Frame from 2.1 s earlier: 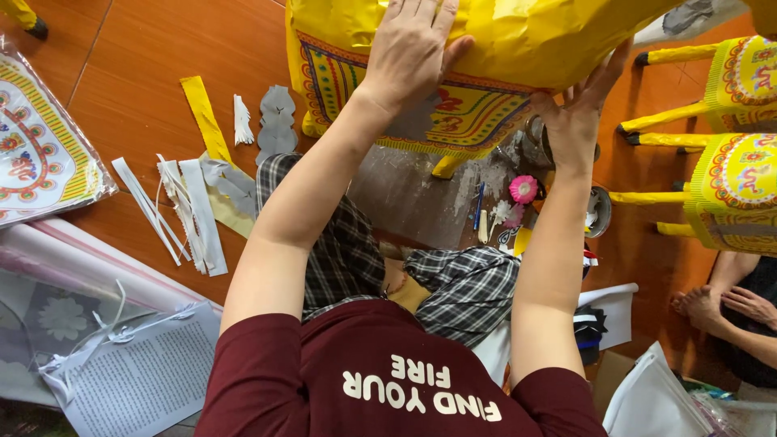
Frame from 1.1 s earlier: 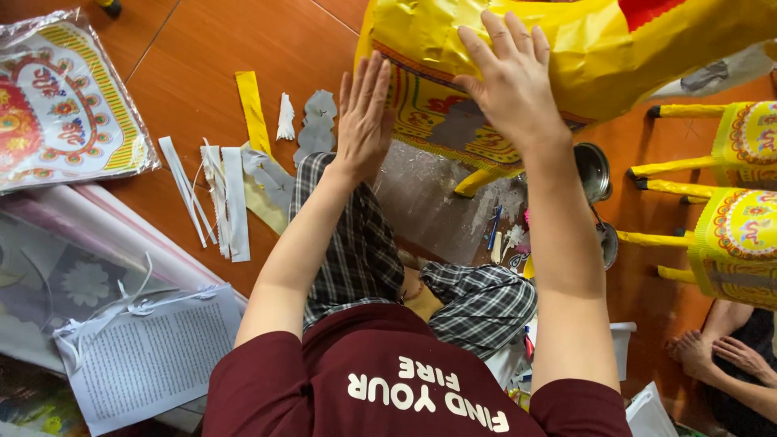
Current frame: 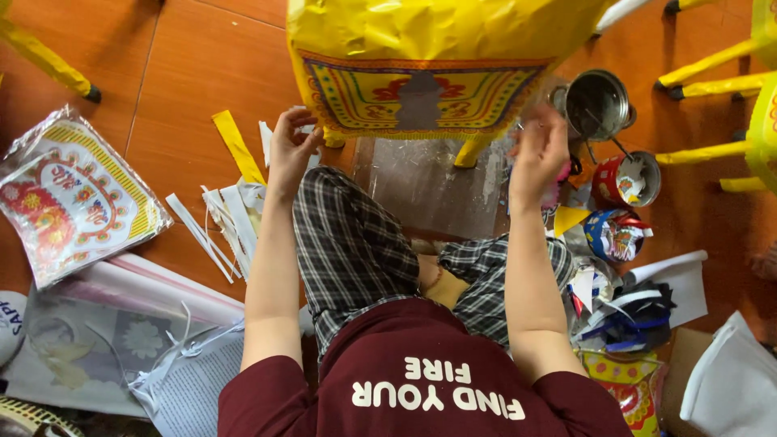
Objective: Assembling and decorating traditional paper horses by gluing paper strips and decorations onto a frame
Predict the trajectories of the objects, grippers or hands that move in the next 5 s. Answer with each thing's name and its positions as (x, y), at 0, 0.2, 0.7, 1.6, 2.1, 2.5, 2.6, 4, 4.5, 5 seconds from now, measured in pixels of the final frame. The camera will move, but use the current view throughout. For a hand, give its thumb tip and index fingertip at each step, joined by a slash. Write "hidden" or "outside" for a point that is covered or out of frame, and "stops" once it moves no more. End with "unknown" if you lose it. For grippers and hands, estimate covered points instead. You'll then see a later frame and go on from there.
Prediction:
yellow paper horse with red mane: (431, 55) (431, 55) (416, 45) (448, 43) (448, 43) (448, 43) (448, 43) (448, 43) (453, 52) (430, 42)
long white split paper strip: (200, 235) (200, 235) (200, 235) (200, 235) (200, 235) (146, 191) (158, 218) (663, 37) outside outside
left hand: (319, 127)/(307, 111) (325, 124)/(314, 116) (325, 118)/(322, 116) (154, 222)/(160, 226) (180, 210)/(179, 200) (158, 202)/(155, 194) (165, 200)/(158, 197) (653, 18)/outside outside outside
right hand: (526, 124)/(541, 101) (507, 128)/(530, 104) (500, 123)/(504, 122) (526, 211)/(524, 217) (537, 221)/(527, 225) (534, 226)/(526, 226) (529, 226)/(522, 227) outside outside outside

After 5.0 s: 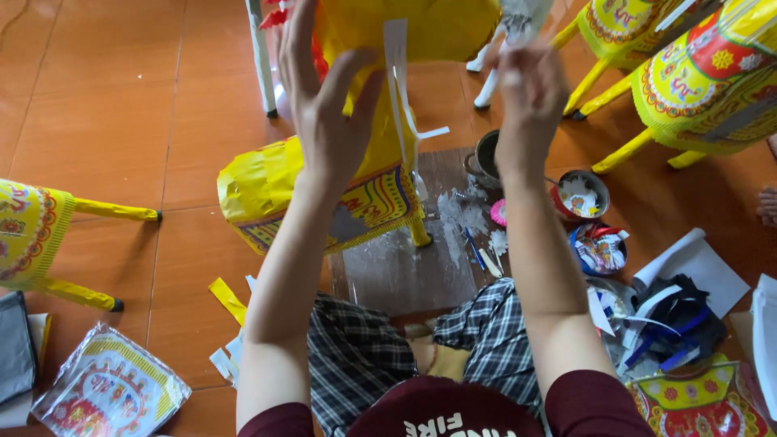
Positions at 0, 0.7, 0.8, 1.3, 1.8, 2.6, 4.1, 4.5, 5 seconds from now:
long white split paper strip: (399, 91) (395, 98) (397, 93) (289, 140) stops
thin curled white paper strip: hidden (425, 141) (458, 136) (454, 259) outside (165, 428) stops
yellow fringed paper tail: hidden hidden hidden hidden hidden hidden (276, 340) (341, 300) (345, 299)
left hand: (382, 72)/(373, 61) (404, 161)/(412, 150) (403, 159)/(412, 149) (425, 303)/(410, 248) outside (191, 403)/(187, 402) (275, 336)/(271, 315) (336, 294)/(333, 287) (313, 279)/(314, 279)
right hand: (493, 62)/(496, 52) (421, 166)/(426, 166) (442, 164)/(445, 163) (413, 278)/(413, 273) (343, 343)/(329, 333) (366, 360)/(361, 345) (280, 350)/(257, 317) (322, 315)/(317, 327) (399, 303)/(396, 301)

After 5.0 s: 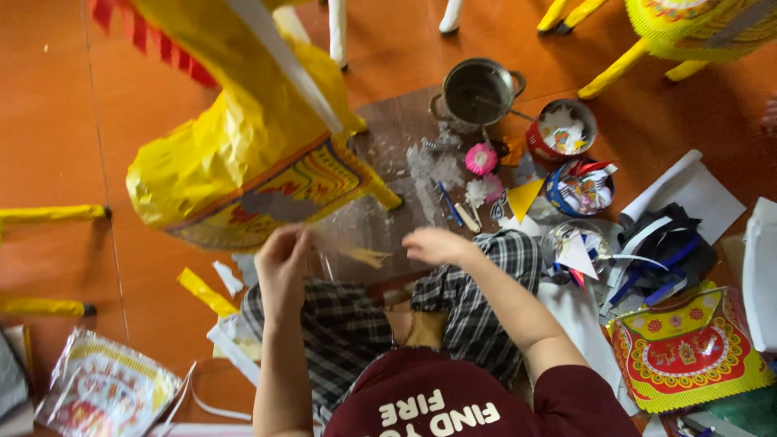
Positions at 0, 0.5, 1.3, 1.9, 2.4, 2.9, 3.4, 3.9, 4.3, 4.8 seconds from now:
yellow paper horse with red mane: (255, 164) (255, 164) (255, 164) (255, 164) (255, 164) (289, 160) (300, 159) (311, 159) (339, 151) (340, 138)
yellow fringed paper tail: (352, 251) (338, 262) (321, 241) (319, 255) (284, 283) (212, 344) (218, 346) (204, 298) (250, 229) (226, 256)
thin dark glue brush: (483, 131) (481, 119) (401, 209) (362, 244) (494, 103) hidden hidden hidden hidden hidden
left hand: (313, 234)/(314, 234) (321, 259)/(328, 257) (312, 238)/(313, 221) (320, 253)/(316, 226) (265, 283)/(260, 264) (188, 362)/(172, 351) (205, 358)/(193, 349) (219, 289)/(208, 282) (285, 198)/(274, 193) (332, 192)/(308, 175)
right hand: (407, 244)/(403, 242) (483, 140)/(483, 136) (436, 233)/(423, 221) (416, 257)/(401, 249) (490, 142)/(496, 137) (296, 258)/(294, 236) (284, 254)/(280, 233) (302, 266)/(306, 262) (358, 272)/(354, 257) (375, 271)/(367, 249)

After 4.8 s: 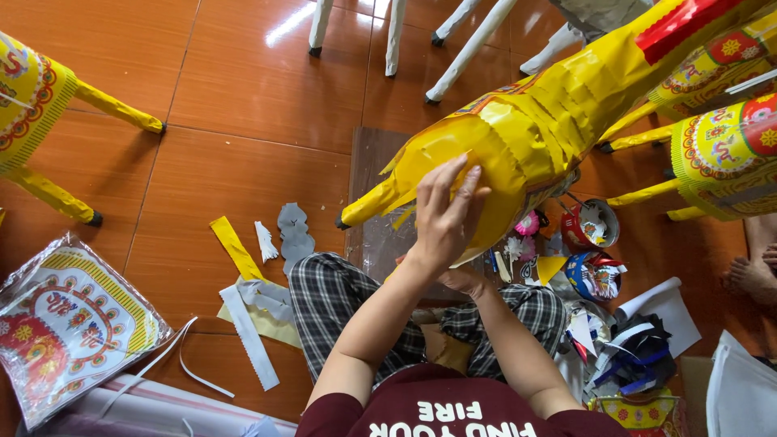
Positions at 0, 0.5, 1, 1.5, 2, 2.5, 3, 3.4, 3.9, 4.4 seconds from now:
yellow paper horse with red mane: (510, 146) (497, 146) (503, 152) (532, 156) (550, 155) (507, 142) (448, 137) (414, 119) (394, 114) (430, 99)
yellow fringed paper tail: (413, 204) (409, 208) (455, 178) (455, 178) (455, 178) (455, 178) hidden hidden hidden hidden
left hand: (488, 187)/(482, 165) (503, 211)/(488, 159) (407, 173)/(412, 141) (499, 221)/(502, 169) (412, 211)/(412, 175) (361, 252)/(360, 216) (337, 212)/(328, 195) (323, 207)/(309, 198) (319, 214)/(306, 207) (342, 229)/(341, 228)
right hand: (420, 276)/(415, 254) (426, 276)/(418, 252) (423, 272)/(412, 245) (427, 279)/(423, 253) (399, 268)/(393, 249) (359, 252)/(353, 240) (448, 228)/(471, 210) (445, 211)/(452, 196) (448, 218)/(465, 196) (547, 249)/(541, 255)

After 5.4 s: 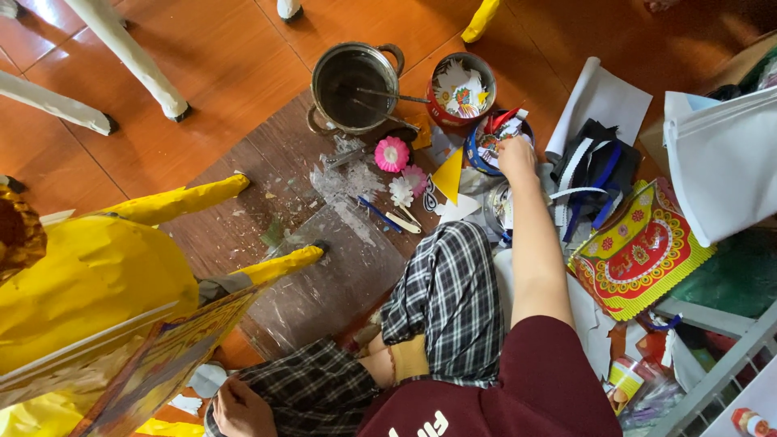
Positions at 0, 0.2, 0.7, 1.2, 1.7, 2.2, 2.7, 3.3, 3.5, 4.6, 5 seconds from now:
colorful paper eye cutout: (507, 134) (510, 135) (488, 114) (335, 102) (329, 166) (322, 248) (275, 332) outside outside outside outside
left hand: (230, 381)/(236, 378) (233, 379)/(237, 377) (247, 376)/(246, 376) (251, 372)/(248, 372) (251, 368)/(253, 370) (306, 324)/(301, 309) (287, 336)/(283, 332) outside outside outside outside
right hand: (502, 150)/(499, 149) (504, 157)/(504, 158) (490, 113)/(496, 109) (344, 103)/(343, 108) (358, 142)/(340, 121) (340, 241)/(333, 233) (315, 334)/(302, 314) (90, 310)/outside outside unknown

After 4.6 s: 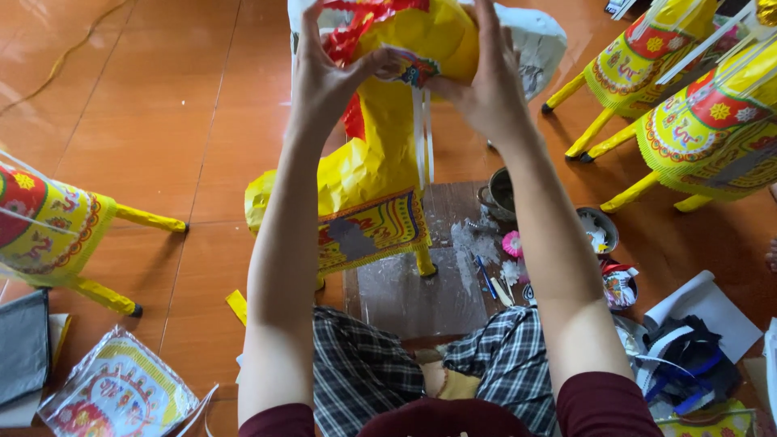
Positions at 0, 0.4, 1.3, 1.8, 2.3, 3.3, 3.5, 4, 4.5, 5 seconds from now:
white scalloped paper cutout: hidden hidden outside outside outside (443, 308) (407, 316) (399, 308) (390, 302) (398, 305)
clear plastic sheet: (415, 291) (415, 291) (415, 291) (415, 291) (415, 291) (415, 291) (415, 291) (415, 291) (442, 277) (426, 284)
left hand: (387, 57)/outside (351, 74)/(315, 25) (360, 289)/(364, 286) (371, 285)/(374, 282) (373, 286)/(376, 282) (416, 318)/(413, 306) (405, 329)/(404, 323) (393, 323)/(395, 315) (390, 314)/(381, 306) (392, 309)/(384, 306)
right hand: (421, 78)/outside (490, 93)/(515, 48) outside outside outside (467, 321)/(467, 313) (425, 320)/(428, 308) (518, 215)/(521, 211) (439, 306)/(444, 301) (435, 304)/(434, 304)

